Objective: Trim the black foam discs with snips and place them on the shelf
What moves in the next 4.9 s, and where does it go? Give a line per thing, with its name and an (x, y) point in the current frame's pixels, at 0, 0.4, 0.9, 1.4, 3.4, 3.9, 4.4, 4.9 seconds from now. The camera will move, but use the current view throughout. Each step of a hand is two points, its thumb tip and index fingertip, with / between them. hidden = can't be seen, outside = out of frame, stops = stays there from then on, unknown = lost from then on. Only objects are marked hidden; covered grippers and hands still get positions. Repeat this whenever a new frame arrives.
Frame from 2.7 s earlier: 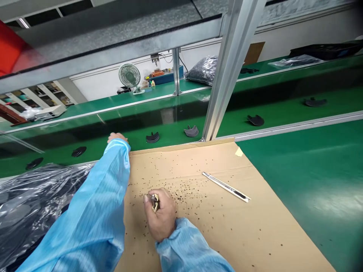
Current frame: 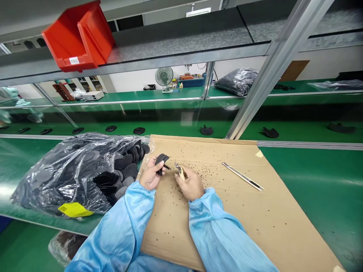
metal snips with yellow handles: (180, 172) (179, 173) (171, 178) (171, 179) hidden (128, 172) (172, 152) (190, 164)
black curved piece with stem: (162, 162) (163, 162) (161, 171) (161, 171) hidden hidden (154, 162) (161, 162)
flat black foam disc: hidden hidden hidden hidden hidden hidden (157, 159) (175, 165)
left hand: (165, 162)/(161, 155) (163, 161)/(161, 156) (164, 162)/(165, 161) (164, 163)/(165, 162) unknown
right hand: (178, 174)/(175, 167) (176, 175)/(174, 168) (173, 182)/(169, 174) (172, 183)/(168, 175) unknown

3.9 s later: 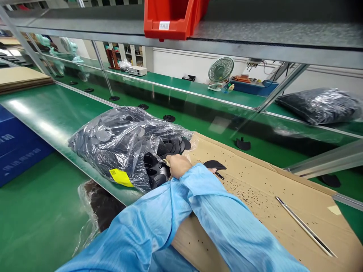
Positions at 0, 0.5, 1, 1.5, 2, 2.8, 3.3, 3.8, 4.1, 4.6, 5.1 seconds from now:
metal snips with yellow handles: (166, 162) (238, 166) (248, 186) (241, 186) (240, 186) (236, 189) (237, 193) (241, 187) (236, 183) (242, 186) (241, 185)
black curved piece with stem: hidden (210, 166) (200, 166) (199, 170) (202, 173) (200, 169) (202, 172) (197, 144) (190, 127) (180, 122) (180, 122)
black curved piece with stem: (243, 144) (243, 144) (243, 144) (243, 144) (243, 144) (243, 144) (243, 144) (243, 144) (243, 144) (232, 139) (243, 141)
flat black foam disc: hidden (208, 164) (227, 179) (223, 181) (223, 180) (216, 174) (221, 179) (213, 148) (202, 129) hidden hidden
right hand: (173, 167)/(169, 163) (219, 168)/(219, 164) (236, 181)/(233, 181) (231, 183)/(230, 185) (229, 183)/(227, 179) (227, 185)/(226, 180) (231, 186)/(226, 183) (234, 182)/(233, 178) (230, 180)/(230, 177) (238, 181)/(237, 179) (237, 179)/(235, 178)

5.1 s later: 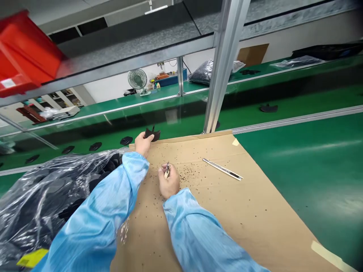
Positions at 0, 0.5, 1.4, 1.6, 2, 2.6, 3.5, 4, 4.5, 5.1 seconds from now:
metal snips with yellow handles: (167, 171) (165, 173) (156, 179) (156, 179) (155, 180) (156, 180) (158, 179) (155, 181) (150, 191) (149, 191)
black curved piece with stem: (152, 135) (125, 185) (125, 182) (125, 182) (124, 183) (123, 183) (124, 183) (123, 187) (126, 190) (127, 193)
left hand: (153, 135)/(151, 134) (142, 177)/(138, 169) (137, 176)/(137, 170) (138, 176)/(138, 170) (136, 177)/(137, 168) (136, 176)/(136, 169) (138, 176)/(136, 169) (135, 173)/(135, 171) (139, 175)/(141, 175) (140, 175)/(142, 176)
right hand: (161, 169)/(162, 167) (158, 173)/(160, 171) (155, 181)/(154, 178) (155, 181)/(153, 179) (155, 183)/(153, 182) (160, 183)/(157, 184) (156, 182)/(155, 180) (154, 185)/(152, 184) (150, 192)/(150, 191) (155, 193)/(152, 193)

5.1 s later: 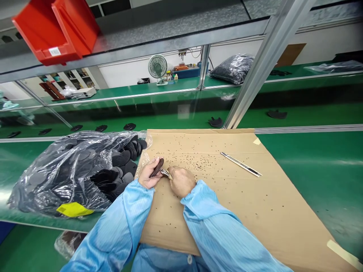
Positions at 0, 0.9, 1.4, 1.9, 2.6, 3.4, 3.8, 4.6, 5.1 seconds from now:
metal snips with yellow handles: (166, 174) (178, 158) (123, 172) (156, 154) (181, 159) (179, 160) (178, 160) (181, 159) (178, 164)
black curved piece with stem: (157, 168) (165, 160) hidden hidden (161, 157) (164, 162) (163, 162) (163, 164) (164, 161)
flat black foam disc: hidden hidden hidden (140, 157) (171, 160) (165, 161) stops
right hand: (173, 176)/(169, 176) (165, 162)/(165, 157) (129, 177)/(128, 174) (146, 156)/(146, 150) (173, 160)/(172, 158) (171, 161)/(175, 161) (170, 160)/(172, 159) (168, 162)/(175, 161) (170, 164)/(169, 160)

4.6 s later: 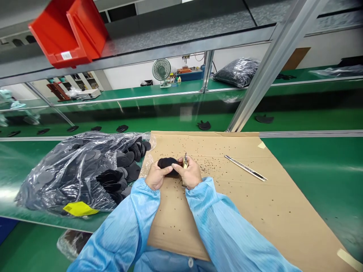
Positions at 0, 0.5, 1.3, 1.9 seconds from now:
metal snips with yellow handles: (185, 161) (183, 166) (181, 169) (188, 161)
black curved piece with stem: (168, 166) (169, 163) (169, 164) (159, 129)
flat black foam disc: (168, 165) (168, 163) (169, 164) (159, 129)
left hand: (173, 168)/(172, 162) (170, 161)/(169, 157) (168, 160)/(173, 163) (160, 130)/(158, 124)
right hand: (173, 164)/(179, 163) (175, 166)/(174, 162) (175, 166)/(172, 167) (181, 159)/(182, 157)

